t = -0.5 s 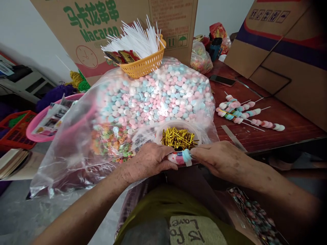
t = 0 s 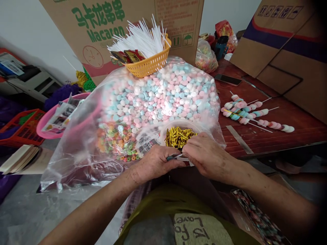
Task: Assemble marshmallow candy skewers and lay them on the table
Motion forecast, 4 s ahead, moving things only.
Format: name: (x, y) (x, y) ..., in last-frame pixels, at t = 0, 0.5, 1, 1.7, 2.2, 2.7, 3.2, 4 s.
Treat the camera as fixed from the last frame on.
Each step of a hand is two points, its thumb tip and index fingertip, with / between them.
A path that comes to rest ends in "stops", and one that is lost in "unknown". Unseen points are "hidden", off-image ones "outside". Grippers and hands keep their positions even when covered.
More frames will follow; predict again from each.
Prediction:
pastel marshmallow skewer: (178, 157) (162, 154) (162, 157) (163, 167) (160, 176) (156, 184) (157, 163) (156, 184)
clear printed candy wrapper: (173, 157) (165, 157) (157, 158) (159, 168) (159, 175) (159, 183) (160, 165) (156, 187)
right hand: (189, 152)/(191, 158) (199, 147)/(200, 154) (203, 151)/(204, 161) (201, 157)/(201, 165) (181, 165)/(181, 171) (186, 156)/(193, 164) (166, 161)/(168, 158) (169, 143)/(169, 151)

